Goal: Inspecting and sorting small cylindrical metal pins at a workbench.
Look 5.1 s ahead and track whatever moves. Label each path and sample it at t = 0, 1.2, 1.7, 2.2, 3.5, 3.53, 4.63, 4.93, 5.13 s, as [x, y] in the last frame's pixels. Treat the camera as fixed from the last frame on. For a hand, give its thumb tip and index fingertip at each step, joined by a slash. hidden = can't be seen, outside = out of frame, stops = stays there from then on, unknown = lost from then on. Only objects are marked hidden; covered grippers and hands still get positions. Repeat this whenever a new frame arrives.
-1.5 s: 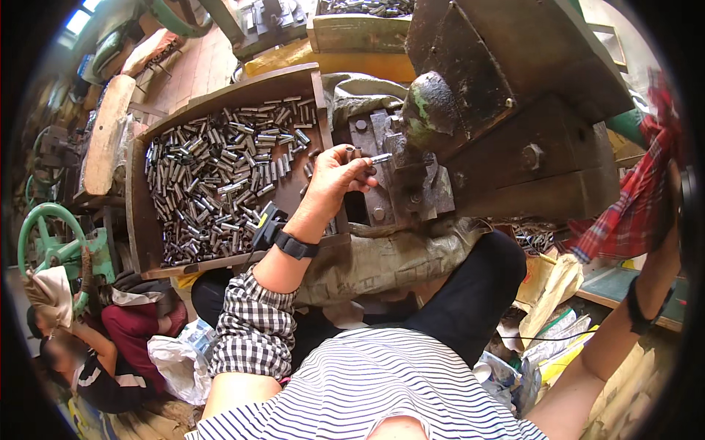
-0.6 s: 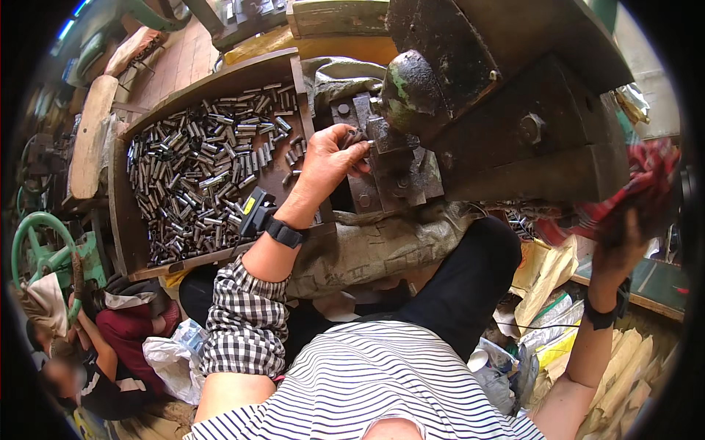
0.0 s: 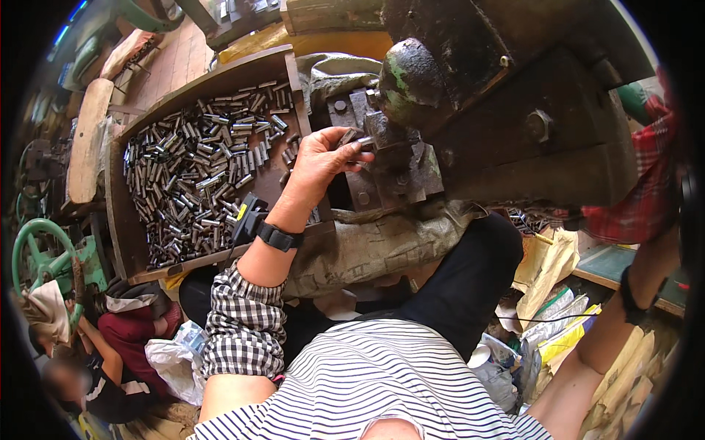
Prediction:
red plaid cloth: hidden hidden [645, 176] [561, 212] [561, 212] [561, 212] hidden hidden hidden
shiny metal pin: [366, 141] [365, 139] [360, 143] [284, 216] [284, 216] [284, 216] hidden hidden hidden
handful of dark metal sleeves: [349, 137] hidden hidden [250, 217] hidden hidden [277, 190] [285, 192] [287, 191]
left hand: [361, 144]/[364, 134] [357, 142]/[362, 137] [360, 139]/[357, 135] [256, 216]/[254, 206] [284, 219]/[284, 203] [283, 217]/[282, 202] [270, 186]/[278, 181] [276, 185]/[290, 177] [283, 185]/[293, 180]

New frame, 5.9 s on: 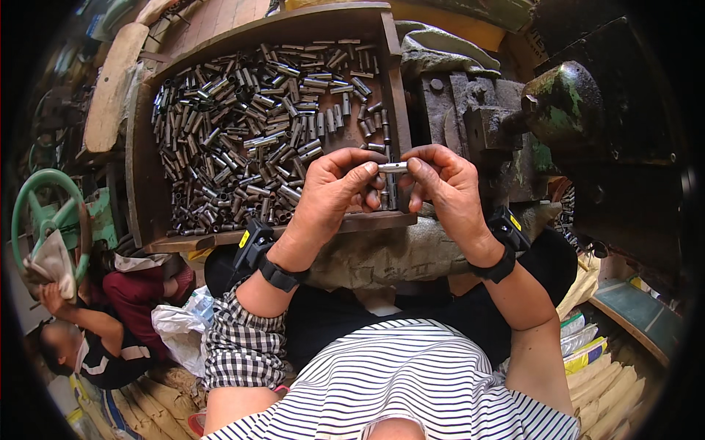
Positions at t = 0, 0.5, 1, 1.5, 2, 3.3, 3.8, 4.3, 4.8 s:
shiny metal pin: [395, 167] [393, 168] [389, 210] [355, 82] hidden hidden hidden hidden hidden
handful of dark metal sleeves: hidden hidden [367, 200] [279, 152] [310, 169] [365, 165] [352, 156] [360, 157] [356, 161]
left hand: [371, 165]/[380, 160] [369, 166]/[377, 160] [388, 216]/[391, 193] [275, 150]/[281, 133] [315, 171]/[314, 158] [376, 170]/[379, 160] [357, 155]/[360, 153] [365, 157]/[368, 154] [368, 162]/[372, 160]
right hand: [414, 163]/[407, 165] [414, 165]/[408, 170] [404, 198]/[406, 207] [373, 105]/[371, 95] [364, 90]/[367, 81] [391, 181]/[391, 177] [402, 173]/[393, 144] [405, 151]/[403, 151] [406, 156]/[405, 158]

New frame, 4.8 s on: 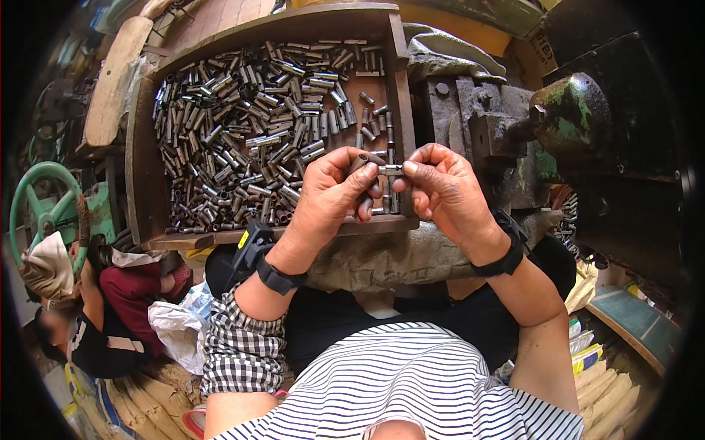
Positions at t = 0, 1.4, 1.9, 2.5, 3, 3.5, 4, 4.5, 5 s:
handful of dark metal sleeves: [360, 165] [313, 149] [315, 169] [349, 163] [377, 159] [359, 146] [364, 151] [368, 157] [373, 169]
shiny metal pin: [391, 169] [361, 100] hidden hidden hidden hidden hidden hidden hidden
shiny metal pin: hidden hidden hidden hidden hidden [398, 170] [403, 168] [400, 170] [412, 181]
left hand: [373, 167]/[378, 165] [318, 158]/[322, 144] [318, 174]/[317, 162] [372, 163]/[376, 150] [379, 165]/[375, 149] [366, 152]/[373, 144] [376, 154]/[383, 152] [376, 156]/[382, 158] [399, 177]/[396, 171]
right hand: [414, 162]/[413, 164] [372, 122]/[372, 118] [361, 104]/[361, 99] [400, 180]/[402, 172] [407, 185]/[403, 166] [413, 172]/[405, 171] [421, 166]/[410, 167] [416, 175]/[419, 172] [425, 176]/[428, 176]

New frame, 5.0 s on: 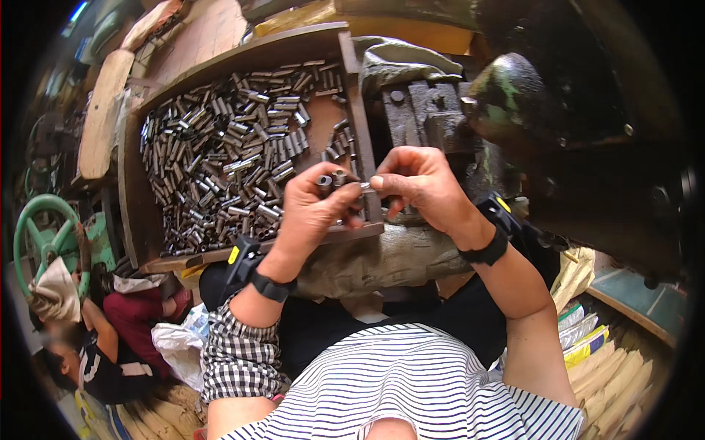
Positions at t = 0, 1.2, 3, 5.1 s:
red plaid cloth: hidden [640, 226] [672, 245] hidden
handful of dark metal sleeves: [332, 181] [358, 158] [387, 138] hidden
shiny metal pin: [367, 187] [395, 160] [409, 152] [423, 137]
left hand: [354, 186]/[353, 180] [380, 164]/[378, 158] [409, 148]/[399, 140] [422, 136]/[424, 129]
right hand: [377, 182]/[381, 181] [655, 256]/[664, 237] unknown

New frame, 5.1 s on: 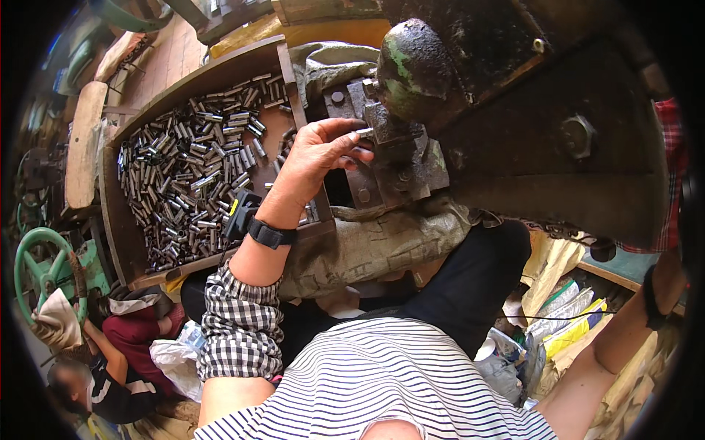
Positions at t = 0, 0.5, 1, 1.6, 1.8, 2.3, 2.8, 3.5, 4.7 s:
red plaid cloth: hidden [658, 180] [594, 205] hidden hidden hidden hidden hidden hidden
handful of dark metal sleeves: hidden hidden [243, 202] hidden hidden hidden hidden hidden [241, 187]
shiny metal pin: [363, 132] [357, 136] [272, 188] hidden hidden hidden hidden hidden hidden
shiny metal pin: hidden hidden hidden [275, 182] [278, 194] [280, 196] [282, 193] [275, 193] [247, 151]
left hand: [358, 132]/[363, 125] [353, 139]/[349, 134] [253, 202]/[252, 191] [254, 223]/[250, 209] [258, 209]/[251, 201] [269, 218]/[263, 210] [266, 201]/[269, 193] [260, 194]/[268, 187] [240, 199]/[245, 176]

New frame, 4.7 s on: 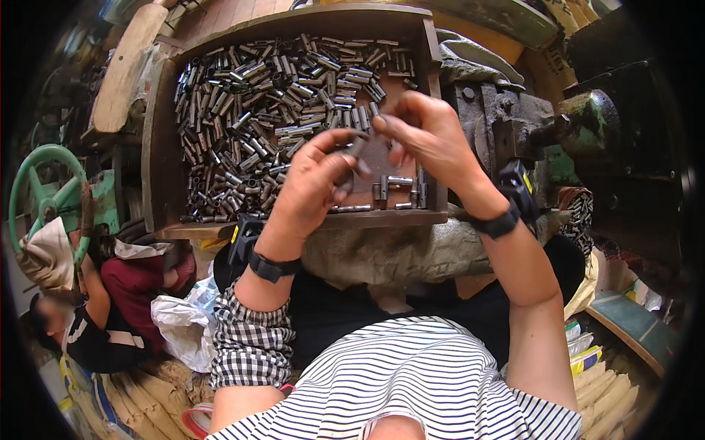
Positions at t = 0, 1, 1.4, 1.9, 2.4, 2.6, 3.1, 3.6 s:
handful of dark metal sleeves: [356, 148] [380, 157] [390, 160] [388, 156] [379, 151] [385, 153] [391, 163] [397, 171]
shiny metal pin: hidden hidden [421, 177] [420, 172] [430, 160] [423, 167] [421, 172] [415, 178]
left hand: [354, 161]/[361, 138] [371, 181]/[361, 171] [388, 168]/[397, 165] [397, 161]/[400, 159] [391, 154]/[394, 154] [395, 156]/[398, 157] [405, 168]/[408, 163] [408, 178]/[410, 175]
right hand: [380, 129]/[387, 131] [426, 180]/[425, 169] [436, 172]/[432, 172] [441, 163]/[431, 170] [444, 165]/[436, 168] [441, 164]/[434, 173] [442, 166]/[435, 177] [429, 180]/[425, 184]

